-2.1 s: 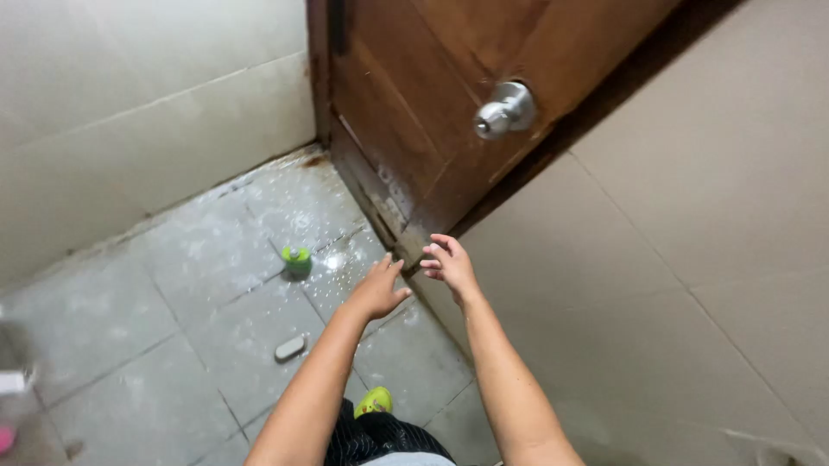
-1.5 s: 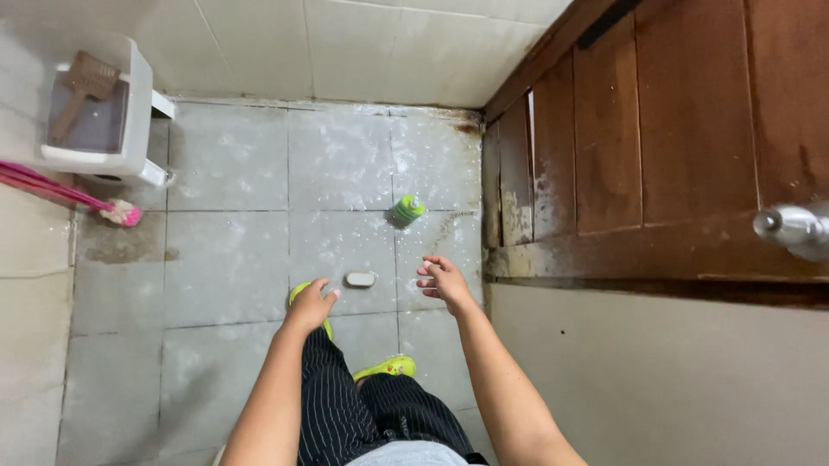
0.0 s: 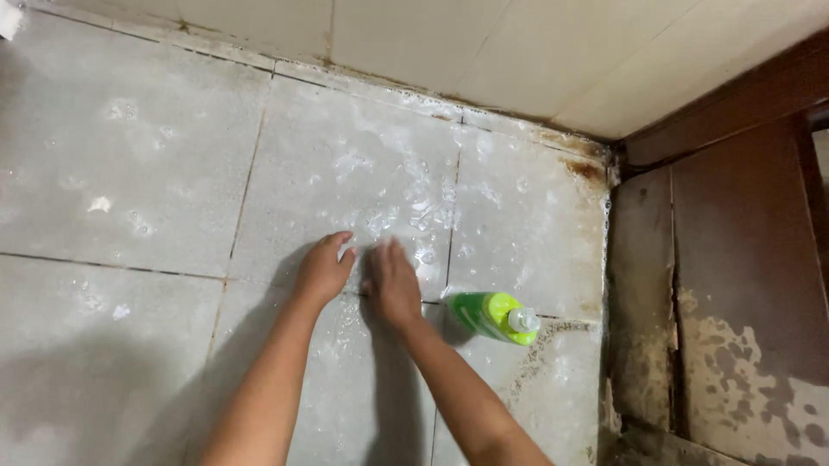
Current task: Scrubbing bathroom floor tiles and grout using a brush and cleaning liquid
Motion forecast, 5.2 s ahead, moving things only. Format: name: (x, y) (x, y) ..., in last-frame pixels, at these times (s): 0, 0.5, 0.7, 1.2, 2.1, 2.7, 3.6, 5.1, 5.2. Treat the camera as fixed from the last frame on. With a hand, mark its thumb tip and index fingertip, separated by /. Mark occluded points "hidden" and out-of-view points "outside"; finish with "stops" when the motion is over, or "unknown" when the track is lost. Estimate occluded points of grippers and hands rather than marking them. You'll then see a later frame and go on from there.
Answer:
green dish soap bottle: (492, 316) (503, 319) (502, 298) (294, 201) (98, 172) (270, 200) (357, 212) (303, 276) (270, 290)
white scrub brush: (346, 357) (353, 297) (349, 306) (337, 332) (354, 279) (400, 315) (444, 274) (465, 274) (406, 256)
left hand: (353, 253)/(351, 239) (540, 342)/(535, 308) (512, 296)/(508, 281) (290, 177)/(286, 169) (55, 138)/(48, 131) (264, 179)/(263, 169) (368, 196)/(368, 186) (308, 279)/(310, 259) (267, 297)/(266, 273)
right hand: (366, 295)/(378, 263) (339, 415)/(330, 397) (419, 382)/(410, 364) (368, 336)/(363, 305) (329, 263)/(336, 256) (391, 323)/(399, 297) (430, 287)/(453, 259) (449, 284)/(476, 264) (391, 276)/(407, 247)

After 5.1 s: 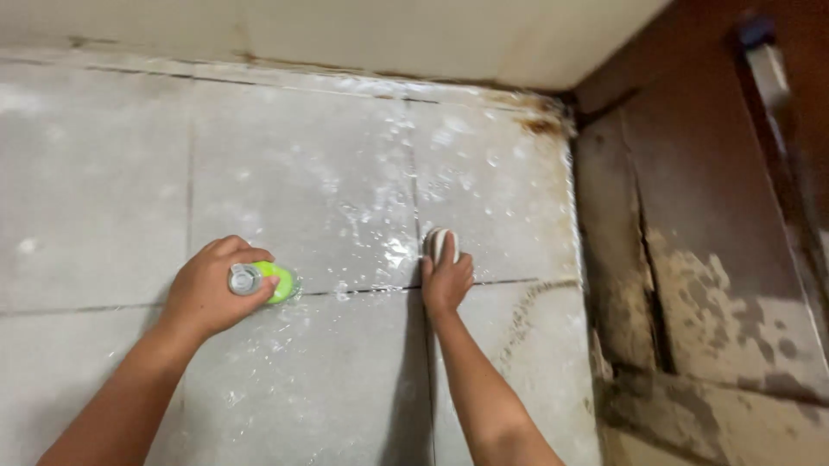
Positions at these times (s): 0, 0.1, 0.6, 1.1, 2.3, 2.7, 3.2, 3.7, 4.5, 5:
green dish soap bottle: (268, 282) (230, 305) outside outside outside outside outside outside outside outside
white scrub brush: (443, 249) (376, 243) (418, 222) (263, 269) (26, 360) outside (79, 193) outside outside outside
left hand: (269, 285)/(268, 264) (227, 312)/(221, 287) outside outside outside outside outside outside outside outside
right hand: (425, 262)/(448, 237) (364, 265)/(375, 232) (405, 241)/(417, 209) (260, 293)/(269, 255) (16, 403)/(28, 325) outside (55, 213)/(101, 191) outside outside outside

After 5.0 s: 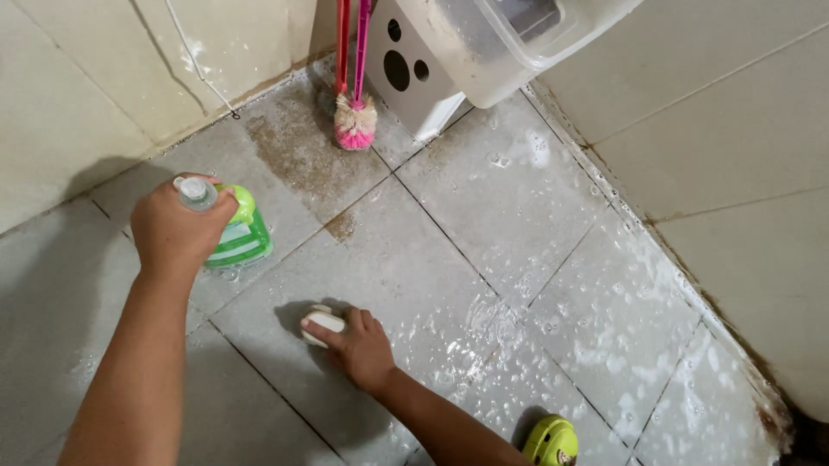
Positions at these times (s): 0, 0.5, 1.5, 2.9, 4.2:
green dish soap bottle: (236, 225) (232, 227) (245, 236) stops
white scrub brush: (324, 328) (457, 244) (455, 231) (323, 283) (444, 266)
left hand: (228, 195)/(216, 193) (217, 197)/(208, 190) (236, 223)/(227, 208) (235, 230)/(225, 214) (239, 230)/(223, 212)
right hand: (331, 342)/(308, 317) (435, 256)/(462, 228) (437, 240)/(461, 219) (329, 303)/(311, 276) (435, 287)/(443, 260)

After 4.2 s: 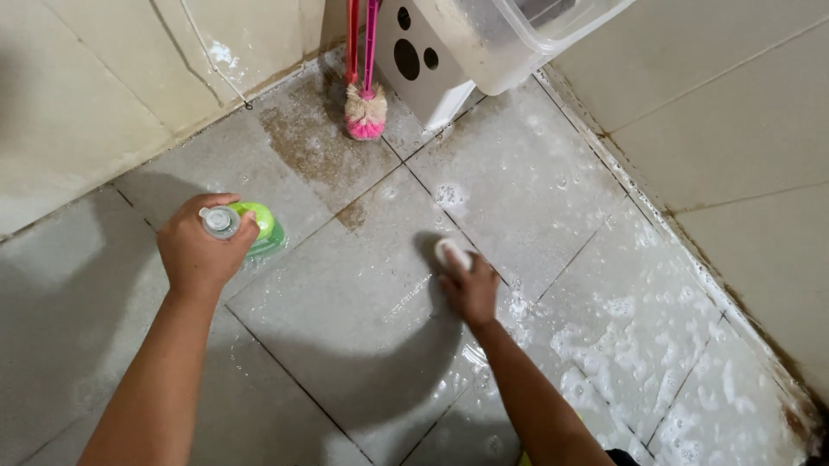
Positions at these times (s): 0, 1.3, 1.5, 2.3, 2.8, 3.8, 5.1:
green dish soap bottle: (255, 228) (258, 231) (255, 231) (256, 231) (251, 227) (254, 224) (320, 235)
white scrub brush: (452, 258) (556, 265) (403, 228) (571, 275) (311, 264) (432, 229) (500, 237)
left hand: (249, 219)/(234, 202) (248, 219)/(235, 205) (242, 219)/(231, 203) (245, 221)/(232, 204) (243, 210)/(226, 198) (240, 211)/(233, 197) (324, 228)/(316, 211)
right hand: (443, 279)/(451, 252) (527, 258)/(562, 250) (396, 254)/(409, 231) (547, 281)/(577, 261) (321, 289)/(307, 260) (417, 253)/(427, 220) (477, 256)/(500, 225)

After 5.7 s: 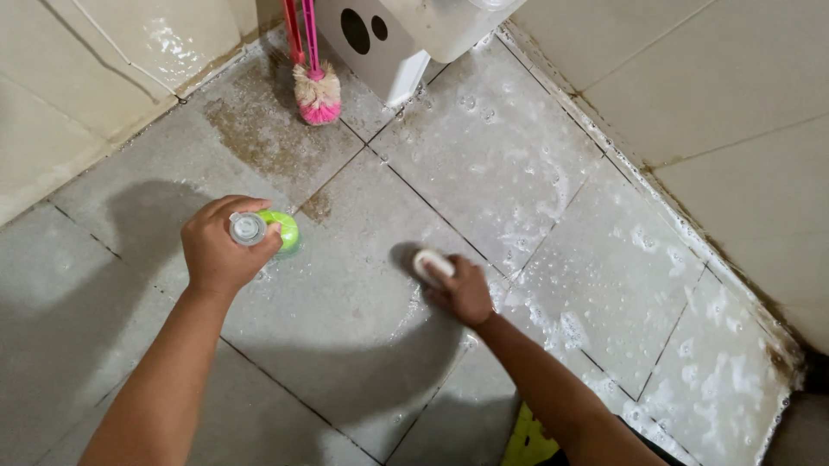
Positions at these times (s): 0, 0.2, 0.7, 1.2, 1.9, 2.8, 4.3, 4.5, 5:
green dish soap bottle: (276, 232) (276, 233) (278, 233) (193, 230) (34, 268) (25, 265) (28, 267) (25, 271) (17, 276)
white scrub brush: (434, 269) (498, 217) (360, 314) (455, 195) (277, 216) (264, 129) (256, 110) (171, 142) (223, 127)
left hand: (281, 228)/(267, 209) (279, 226)/(266, 208) (280, 226)/(268, 206) (175, 218)/(159, 209) outside (9, 261)/outside outside (1, 274)/outside outside
right hand: (424, 292)/(417, 262) (474, 235)/(496, 206) (369, 321)/(348, 303) (436, 212)/(461, 181) (276, 236)/(275, 204) (251, 168)/(249, 120) (243, 141)/(250, 95) (152, 188)/(169, 137) (207, 164)/(210, 111)

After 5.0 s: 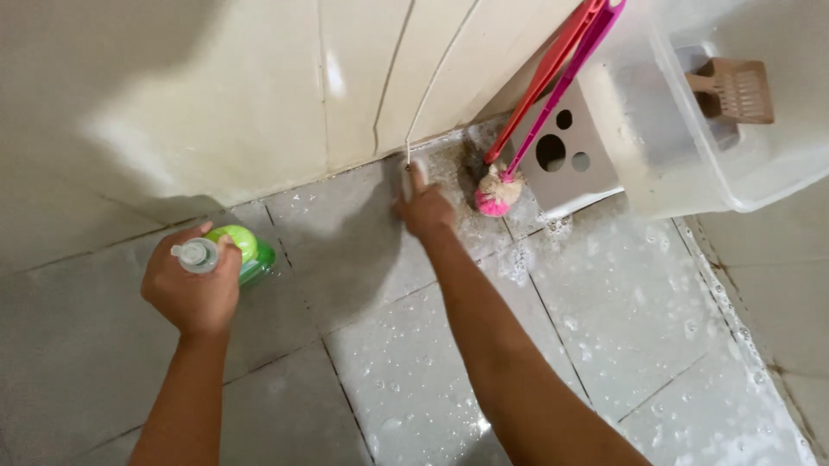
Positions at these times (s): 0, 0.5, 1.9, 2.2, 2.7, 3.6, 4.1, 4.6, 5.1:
green dish soap bottle: (238, 252) (227, 257) (631, 318) (608, 307) (570, 289) (569, 300) (568, 305) (554, 301) (663, 321)
white scrub brush: (414, 181) (533, 256) hidden (631, 412) (583, 424) (488, 448) (523, 400) (644, 362) (697, 360)
left hand: (216, 244)/(207, 230) (203, 233)/(189, 227) (640, 311)/(632, 295) (620, 290)/(614, 276) (568, 287)/(571, 268) (573, 298)/(575, 281) (568, 307)/(573, 288) (554, 292)/(557, 274) (660, 323)/(665, 302)
right hand: (388, 206)/(408, 165) (512, 274)/(538, 245) (470, 420)/(470, 409) (603, 421)/(638, 398) (411, 430)/(414, 419) outside/(479, 426) (516, 428)/(523, 384) (621, 375)/(645, 342) (685, 380)/(684, 342)

